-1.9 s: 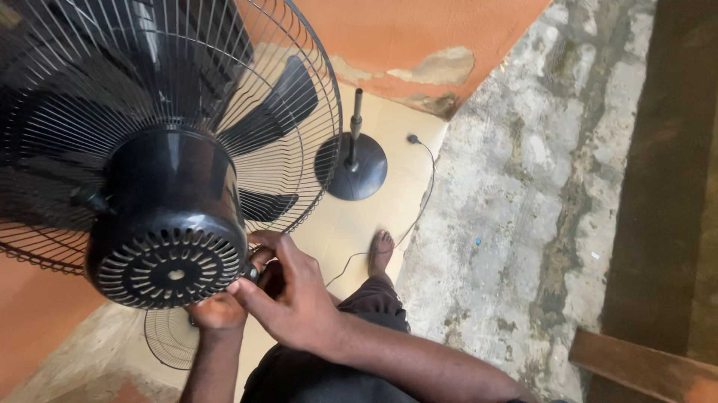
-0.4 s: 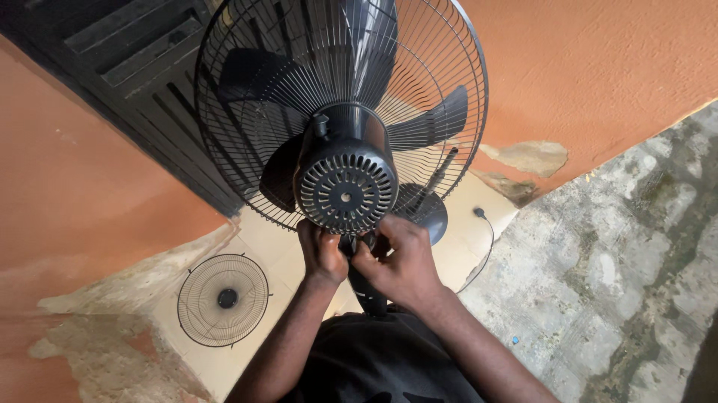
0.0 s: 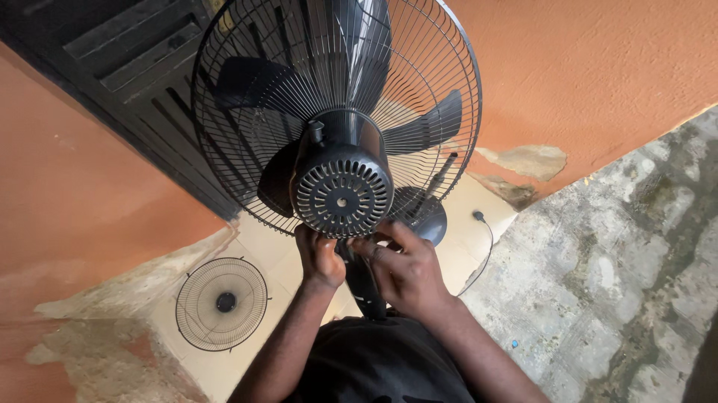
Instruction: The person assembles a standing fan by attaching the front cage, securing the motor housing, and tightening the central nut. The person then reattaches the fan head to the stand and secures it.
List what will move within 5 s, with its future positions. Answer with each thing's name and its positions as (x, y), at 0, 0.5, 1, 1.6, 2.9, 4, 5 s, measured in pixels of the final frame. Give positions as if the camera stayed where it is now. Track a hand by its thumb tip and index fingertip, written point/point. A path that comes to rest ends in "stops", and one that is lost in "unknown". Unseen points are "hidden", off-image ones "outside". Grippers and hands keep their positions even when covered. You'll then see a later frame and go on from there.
black fan neck with control panel: (363, 287) (366, 286) (364, 285) (366, 286) (369, 288) (361, 281) (364, 266)
black knob bolt: hidden hidden hidden hidden (371, 237) hidden (376, 252)
left hand: (330, 231)/(345, 221) (334, 226)/(346, 222) (332, 225)/(344, 219) (332, 225)/(345, 220) (335, 226)/(348, 221) (329, 225)/(345, 212) (333, 225)/(348, 205)
right hand: (373, 258)/(364, 241) (372, 250)/(365, 237) (372, 252)/(361, 238) (366, 243)/(366, 236) (365, 244)/(371, 246) (359, 254)/(373, 249) (363, 258)/(369, 244)

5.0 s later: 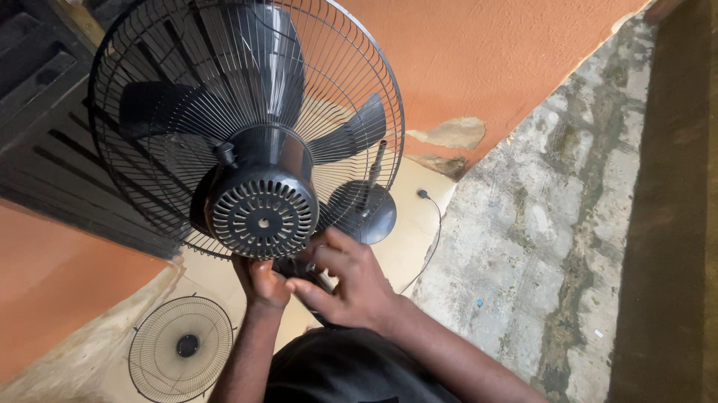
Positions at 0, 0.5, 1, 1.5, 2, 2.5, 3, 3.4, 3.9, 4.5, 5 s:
black fan neck with control panel: (309, 280) (307, 295) (289, 271) (320, 304) (301, 278) (301, 294) (307, 302) (305, 298) (311, 300) stops
right hand: (298, 276)/(302, 260) (306, 277)/(302, 266) (306, 257)/(300, 276) (298, 265)/(307, 268) (295, 278)/(303, 260) (305, 279)/(307, 269) (300, 270)/(307, 273) (310, 278)/(307, 263) (316, 277)/(296, 263) (300, 284)/(300, 264) (325, 274)/(305, 258)

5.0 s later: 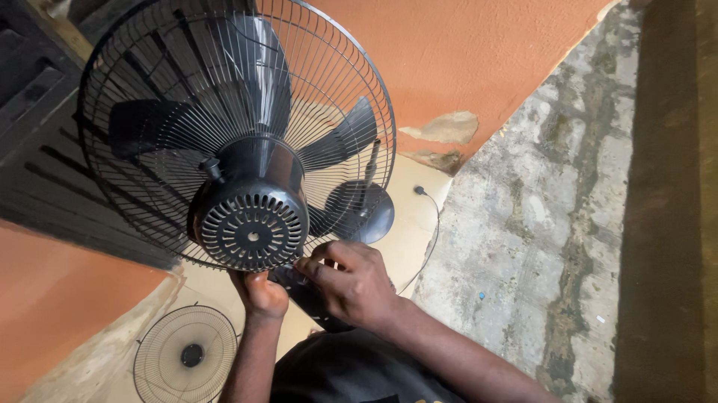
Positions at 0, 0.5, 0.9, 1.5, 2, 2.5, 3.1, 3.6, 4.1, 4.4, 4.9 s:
black fan head with motor, blades and rear cage: (254, 169) (257, 171) (255, 172) (290, 191) (275, 190) (267, 185) (273, 185) (265, 184) (280, 190) (307, 193) (312, 196)
black fan neck with control panel: (312, 303) (313, 307) (316, 301) (309, 311) (304, 319) (306, 327) (315, 325) (331, 315) (373, 308) (406, 302) (417, 296)
black knob bolt: hidden (308, 269) hidden hidden hidden hidden hidden (356, 268) (414, 255) (427, 242) (448, 247)
left hand: (261, 263)/(264, 230) (262, 266)/(252, 230) (262, 269)/(260, 231) (285, 297)/(271, 223) (266, 285)/(255, 231) (267, 287)/(261, 244) (274, 291)/(274, 250) (282, 285)/(276, 244) (315, 280)/(326, 256) (345, 276)/(358, 258) (363, 260)/(362, 257)
right hand: (324, 277)/(303, 262) (300, 278)/(303, 265) (313, 274)/(318, 274) (325, 299)/(317, 272) (326, 286)/(318, 300) (301, 301)/(294, 278) (329, 273)/(331, 275) (363, 268)/(345, 256) (419, 240)/(407, 241) (437, 246)/(411, 233) (450, 247)/(432, 243)

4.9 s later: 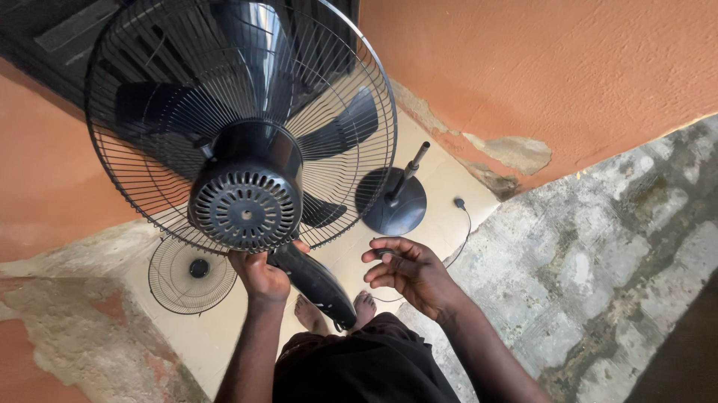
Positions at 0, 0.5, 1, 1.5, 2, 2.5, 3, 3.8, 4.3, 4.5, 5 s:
black fan head with motor, blades and rear cage: (251, 151) (249, 134) (282, 142) (318, 166) (334, 180) (334, 182) (335, 174) (332, 178) (335, 179) (336, 182) (331, 193)
black fan neck with control panel: (316, 285) (299, 252) (324, 232) (348, 226) (360, 228) (358, 231) (351, 230) (339, 229) (338, 221) (343, 226) (344, 250)
black knob bolt: (385, 255) (402, 249) (418, 228) (411, 227) (401, 230) (402, 219) stops
left hand: (284, 231)/(274, 227) (262, 213)/(259, 199) (278, 200)/(296, 191) (317, 207)/(332, 206) (337, 212)/(339, 206) (332, 212)/(341, 210) (331, 204)/(340, 200) (322, 208)/(329, 203) (328, 210)/(333, 215) (330, 210)/(332, 212) (326, 211)/(334, 218)
right hand: (387, 256)/(372, 245) (406, 247)/(393, 242) (421, 227)/(423, 224) (409, 226)/(413, 224) (399, 230)/(402, 230) (400, 229)/(406, 228) (399, 219)/(400, 217) (335, 229)/(340, 209) (340, 220)/(341, 212) (340, 220)/(341, 214) (339, 225)/(338, 218)

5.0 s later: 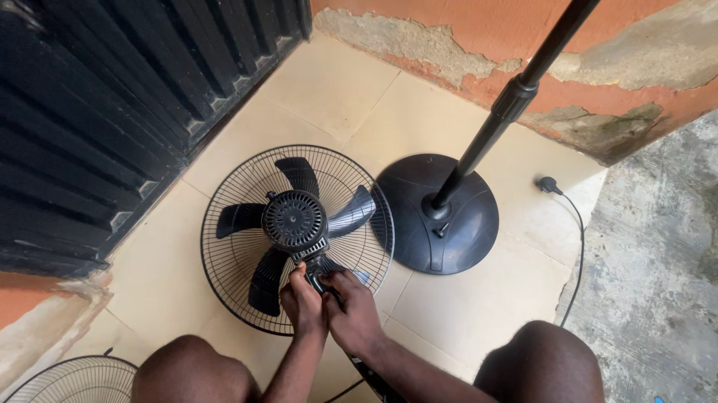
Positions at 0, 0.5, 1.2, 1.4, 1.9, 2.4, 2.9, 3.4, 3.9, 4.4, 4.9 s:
black fan head with motor, blades and rear cage: (296, 227) (314, 233) (318, 255) (310, 254) (286, 263) (293, 262) (290, 268) (300, 250) (329, 233) (341, 214) (351, 211)
black fan neck with control panel: (357, 345) (355, 353) (330, 296) (326, 292) (369, 345) (380, 344) (377, 344) (371, 343) (388, 348) (382, 347) (366, 281)
small metal nut: hidden hidden hidden hidden hidden hidden hidden hidden (382, 260) (456, 222) (448, 225)
left hand: (297, 265)/(317, 271) (309, 256)/(325, 271) (313, 271)/(331, 274) (312, 270)/(330, 275) (305, 274)/(322, 285) (325, 286)/(333, 284) (328, 292)/(326, 289) (328, 282)/(327, 278) (377, 262)/(379, 256) (456, 221)/(455, 219) (457, 227)/(454, 222)
right hand: (329, 298)/(324, 280) (332, 297)/(330, 274) (321, 306)/(334, 279) (318, 302)/(335, 280) (312, 294)/(333, 283) (329, 285)/(349, 275) (328, 292)/(347, 281) (340, 272)/(358, 268) (371, 262)/(387, 262) (403, 257)/(408, 243) (396, 239)/(388, 238)

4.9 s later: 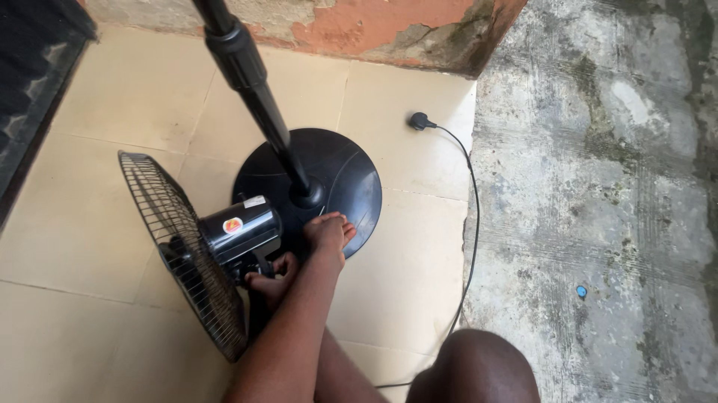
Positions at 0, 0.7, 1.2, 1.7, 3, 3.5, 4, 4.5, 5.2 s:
black fan head with motor, blades and rear cage: (213, 244) (234, 243) (212, 228) (215, 243) (203, 248) (210, 246) (212, 247) (211, 250) (220, 251)
black fan neck with control panel: (256, 313) (263, 325) (268, 379) (231, 362) (233, 386) (258, 386) (261, 378) (261, 384) (261, 384)
small metal nut: (327, 221) (337, 219) (333, 206) stops
left hand: (343, 217)/(341, 213) (333, 220)/(330, 215) (286, 246)/(261, 223) (235, 284)/(188, 248) (233, 282)/(184, 236) (238, 284)/(190, 237) (240, 283)/(192, 239) (244, 285)/(197, 237) (246, 290)/(202, 240)
right hand: (278, 255)/(273, 255) (274, 243)/(280, 247) (264, 260)/(277, 266) (242, 287)/(259, 282) (244, 298)/(267, 270) (256, 312)/(278, 278) (264, 319)/(267, 307) (257, 287)/(270, 265) (254, 285)/(267, 273)

